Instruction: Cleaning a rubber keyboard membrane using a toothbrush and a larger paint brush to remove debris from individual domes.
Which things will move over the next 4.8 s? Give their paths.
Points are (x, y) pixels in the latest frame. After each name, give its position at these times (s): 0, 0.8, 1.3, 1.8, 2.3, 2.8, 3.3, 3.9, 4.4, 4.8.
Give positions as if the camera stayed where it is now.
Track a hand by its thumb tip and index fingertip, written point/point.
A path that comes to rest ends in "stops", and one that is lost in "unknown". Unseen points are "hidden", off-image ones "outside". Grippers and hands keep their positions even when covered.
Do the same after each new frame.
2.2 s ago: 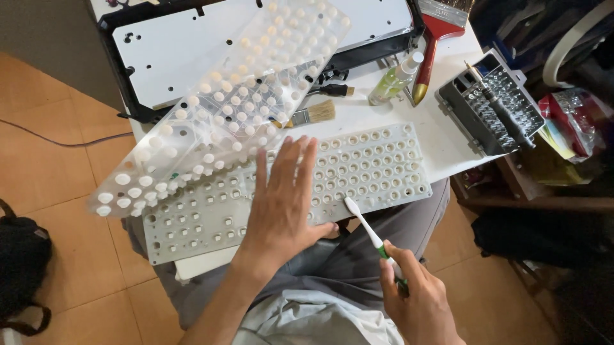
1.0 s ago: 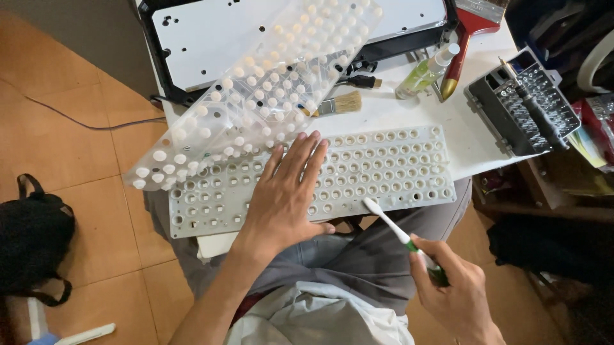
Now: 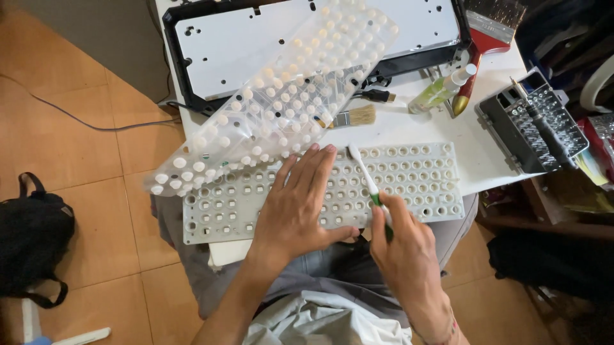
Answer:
white and green toothbrush: (375, 195) (365, 191) (388, 270) (356, 195) (379, 252) (360, 224) (363, 236) (359, 255) (348, 186) (367, 265)
left hand: (363, 234)/(334, 151) (348, 232)/(324, 157) (343, 231)/(322, 156) (347, 228)/(325, 158) (348, 230)/(317, 155) (351, 234)/(318, 156) (346, 234)/(315, 155) (340, 247)/(316, 159) (339, 228)/(311, 157) (341, 230)/(296, 164)
right hand: (373, 213)/(375, 206) (362, 207)/(366, 202) (392, 287)/(391, 275) (356, 211)/(359, 205) (381, 271)/(383, 260) (359, 243)/(362, 231) (364, 258)/(364, 241) (362, 275)/(361, 258) (347, 202)/(348, 196) (372, 285)/(370, 268)

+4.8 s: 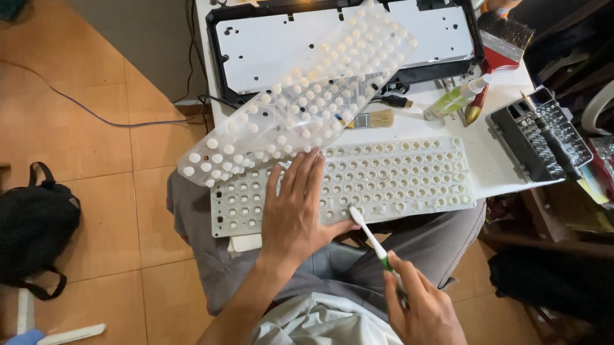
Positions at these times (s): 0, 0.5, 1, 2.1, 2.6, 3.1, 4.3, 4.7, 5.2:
white and green toothbrush: (384, 259) (370, 204) (363, 235) (350, 181) (361, 252) (377, 212) (361, 214) (389, 259) (364, 265)
translucent rubber dome membrane: (307, 97) (307, 97) (307, 97) (307, 97) (317, 102) (330, 110) (327, 110) stops
white perforated keyboard plate: (342, 187) (341, 188) (338, 188) (344, 175) (356, 181) (368, 201) (370, 198) stops
left hand: (360, 223)/(322, 157) (353, 225)/(322, 158) (352, 224)/(320, 158) (333, 224)/(303, 172) (331, 226)/(313, 177) (339, 249)/(324, 189) (334, 245)/(314, 192) stops
right hand: (388, 279)/(387, 261) (371, 221)/(372, 214) (366, 254)/(367, 241) (351, 195)/(355, 190) (364, 272)/(363, 256) (378, 229)/(380, 222) (362, 231)/(364, 224) (393, 277)/(387, 267) (370, 284)/(366, 267)

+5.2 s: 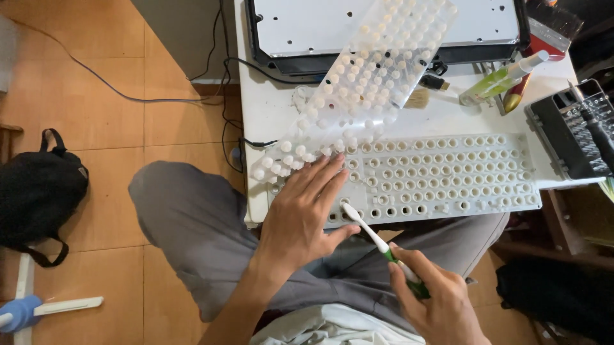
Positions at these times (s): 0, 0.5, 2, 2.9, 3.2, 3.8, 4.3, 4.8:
white and green toothbrush: (387, 252) (445, 244) (352, 255) (363, 232) (343, 236) (347, 226) (350, 235) (344, 216)
translucent rubber dome membrane: (363, 88) (363, 91) (357, 86) (355, 83) (359, 81) (361, 82) (348, 86) (350, 87)
white perforated keyboard plate: (406, 181) (406, 181) (399, 178) (391, 180) (393, 181) stops
left hand: (358, 230)/(345, 170) (360, 239)/(351, 182) (314, 237)/(289, 172) (307, 238)/(279, 169) (300, 231)/(270, 186) (305, 239)/(277, 187) (310, 241)/(274, 176) (309, 241)/(272, 176)
right hand: (393, 271)/(389, 254) (448, 265)/(446, 255) (358, 272)/(354, 254) (370, 249)/(364, 231) (356, 252)/(344, 231) (357, 242)/(345, 224) (363, 252)/(349, 237) (356, 237)/(344, 211)

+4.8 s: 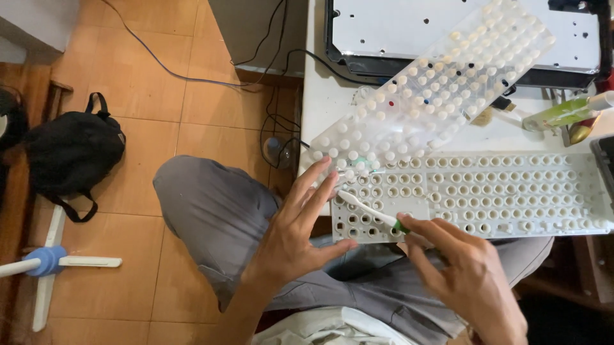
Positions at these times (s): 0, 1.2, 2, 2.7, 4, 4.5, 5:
white and green toothbrush: (396, 224) (394, 214) (396, 208) (393, 218) (427, 206) (445, 216) (452, 215)
translucent rubber dome membrane: (435, 96) (451, 99) (451, 97) (448, 99) (441, 106) (461, 102) (468, 90)
left hand: (358, 244)/(337, 173) (354, 243)/(341, 173) (355, 245)/(341, 169) (354, 243)/(341, 169) (354, 241)/(339, 182) (416, 152)/(391, 88) (412, 159)/(390, 157)
right hand: (406, 247)/(396, 219) (409, 230)/(393, 207) (412, 218)/(397, 200) (403, 236)/(394, 211) (433, 223)/(430, 203) (455, 234)/(450, 212) (459, 235)/(457, 211)

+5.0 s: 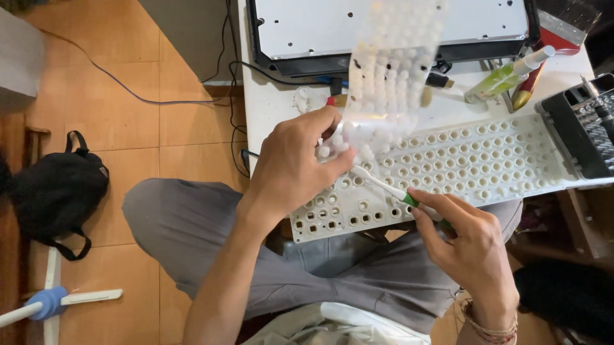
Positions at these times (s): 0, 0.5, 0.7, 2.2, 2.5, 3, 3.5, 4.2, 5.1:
white and green toothbrush: (406, 197) (392, 189) (398, 191) (388, 199) (361, 213) (349, 205) (372, 208) (400, 202) (410, 202)
translucent rubber dome membrane: (386, 77) (358, 77) (358, 77) (342, 83) (337, 86) (341, 83) (338, 82) (336, 83) (326, 82)
left hand: (351, 151)/(328, 151) (339, 148)/(320, 153) (344, 151)/(317, 156) (310, 127)/(335, 128) (301, 119)/(331, 119) (298, 124)/(330, 126) (302, 126)/(335, 130) (298, 140)/(292, 174) (323, 159)/(316, 188)
right hand: (415, 215)/(410, 192) (399, 204)/(396, 184) (404, 203)/(400, 183) (391, 219)/(390, 203) (363, 232)/(365, 215) (351, 226)/(355, 207) (373, 226)/(377, 211) (402, 219)/(404, 207) (416, 220)/(410, 205)

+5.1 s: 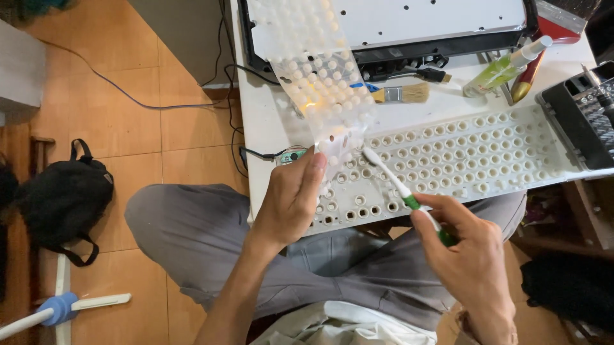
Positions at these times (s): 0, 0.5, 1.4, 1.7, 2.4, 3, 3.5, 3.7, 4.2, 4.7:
white and green toothbrush: (409, 198) (432, 206) (438, 208) (390, 223) (377, 212) (399, 211) (380, 235) (366, 248) (374, 234) (349, 259)
translucent rubber dome membrane: (319, 81) (326, 81) (336, 90) (335, 88) (329, 90) (327, 93) (320, 94) (321, 94) (316, 94) (308, 92)
left hand: (318, 158)/(313, 187) (335, 161)/(322, 183) (349, 191)/(331, 195) (350, 193)/(339, 191) (340, 186)/(343, 169) (316, 159)/(303, 179) (309, 152)/(322, 156) (306, 151)/(309, 168) (297, 144)/(290, 127) (287, 143)/(297, 127)
right hand: (415, 216)/(409, 202) (438, 221)/(434, 208) (444, 226)/(441, 211) (398, 240)/(392, 222) (382, 233)/(378, 212) (399, 230)/(404, 215) (385, 253)/(387, 234) (372, 266)/(369, 247) (377, 252)/(378, 238) (354, 278)/(350, 265)

